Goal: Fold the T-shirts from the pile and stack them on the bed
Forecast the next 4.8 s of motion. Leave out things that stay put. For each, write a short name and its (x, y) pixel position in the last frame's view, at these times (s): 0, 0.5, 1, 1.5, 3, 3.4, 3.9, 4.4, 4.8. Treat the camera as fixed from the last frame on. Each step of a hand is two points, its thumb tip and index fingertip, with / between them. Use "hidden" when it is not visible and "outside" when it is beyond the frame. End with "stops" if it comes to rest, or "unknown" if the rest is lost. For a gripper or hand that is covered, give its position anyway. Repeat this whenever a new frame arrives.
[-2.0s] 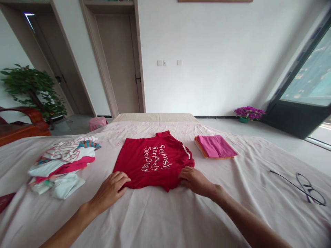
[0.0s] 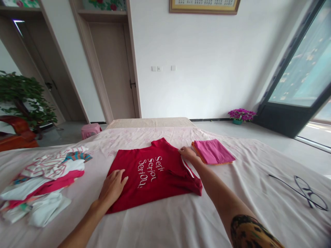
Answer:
left hand: (125, 176)/(124, 171) (126, 177)/(126, 170) (126, 177)/(126, 170) (125, 177)/(126, 169) (126, 178)/(126, 169) (125, 178)/(125, 169) (120, 177)/(122, 172) (108, 192)/(108, 191) (112, 172)/(112, 173)

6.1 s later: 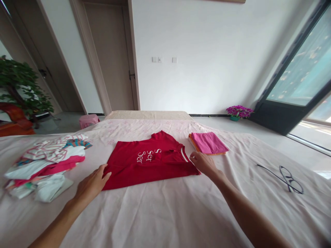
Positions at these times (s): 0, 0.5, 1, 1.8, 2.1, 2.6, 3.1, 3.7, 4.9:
left hand: (108, 173)/(107, 167) (117, 170)/(119, 164) (113, 172)/(112, 164) (108, 170)/(110, 164) (119, 168)/(122, 162) (135, 168)/(140, 159) (127, 170)/(126, 159) (117, 168)/(116, 159) (117, 169)/(116, 160)
right hand: (192, 157)/(192, 158) (179, 149)/(178, 148) (194, 160)/(197, 162) (203, 168)/(198, 166) (172, 164)/(168, 158) (161, 162)/(161, 153) (174, 161)/(175, 152) (178, 161)/(179, 152) (177, 161)/(179, 152)

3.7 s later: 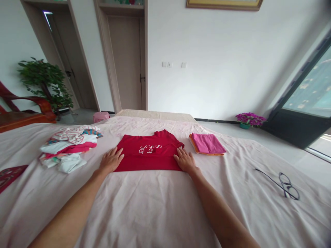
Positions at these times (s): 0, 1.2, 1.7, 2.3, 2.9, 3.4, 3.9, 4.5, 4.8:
left hand: (122, 155)/(122, 149) (122, 156)/(122, 149) (122, 156)/(121, 149) (141, 157)/(142, 149) (125, 138)/(127, 134) (128, 137)/(129, 136) (120, 152)/(123, 151) (117, 158)/(120, 156) (114, 157)/(117, 156)
right hand: (175, 155)/(178, 149) (175, 155)/(178, 148) (175, 155)/(178, 149) (159, 151)/(160, 145) (173, 134)/(172, 132) (168, 136)/(167, 136) (170, 149)/(168, 149) (174, 159)/(171, 153) (174, 157)/(172, 157)

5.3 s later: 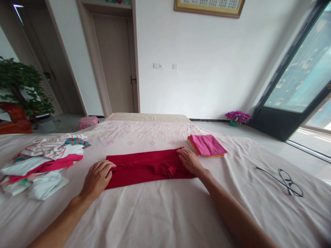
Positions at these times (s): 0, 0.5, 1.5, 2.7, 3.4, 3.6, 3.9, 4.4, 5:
left hand: (109, 172)/(115, 167) (111, 172)/(116, 167) (152, 168)/(158, 162) (154, 160)/(158, 157) (167, 168)/(165, 166) (171, 175)/(173, 165) (160, 172)/(165, 164) (108, 169)/(115, 167) (132, 155)/(134, 154)
right hand: (183, 157)/(177, 154) (183, 167)/(172, 163) (181, 159)/(175, 156) (181, 159)/(174, 157) (186, 155)/(180, 151) (180, 160)/(178, 152) (178, 157)/(177, 149) (169, 170)/(163, 161) (171, 156)/(168, 152)

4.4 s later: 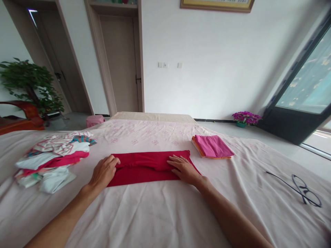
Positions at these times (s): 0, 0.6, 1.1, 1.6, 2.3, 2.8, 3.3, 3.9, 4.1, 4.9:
red T-shirt with white lettering: (151, 167) (150, 167) (151, 167) (150, 167) (152, 167) (151, 167) (151, 167) (163, 166) (165, 166) (167, 166)
left hand: (112, 167)/(119, 165) (136, 154)/(137, 153) (132, 161)/(130, 153) (127, 162)/(125, 153) (120, 164)/(120, 155) (114, 165)/(105, 162) unknown
right hand: (173, 170)/(167, 161) (175, 157)/(172, 152) (177, 162)/(178, 153) (178, 159)/(178, 151) (173, 166)/(175, 156) stops

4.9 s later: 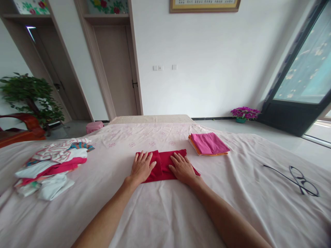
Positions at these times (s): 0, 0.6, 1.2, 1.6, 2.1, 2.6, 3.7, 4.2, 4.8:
red T-shirt with white lettering: (162, 166) (161, 166) (160, 167) (161, 167) (161, 168) (156, 169) (166, 166) (173, 166) (176, 166)
left hand: (154, 162)/(153, 154) (135, 160)/(134, 161) (139, 159)/(136, 163) (142, 160)/(137, 161) unknown
right hand: (169, 166)/(170, 157) (171, 160)/(170, 161) (154, 159)/(159, 159) (159, 155)/(161, 148) (162, 162)/(166, 153) (153, 170)/(153, 157) (163, 165)/(159, 167) (176, 148)/(165, 159) (175, 149)/(175, 159)

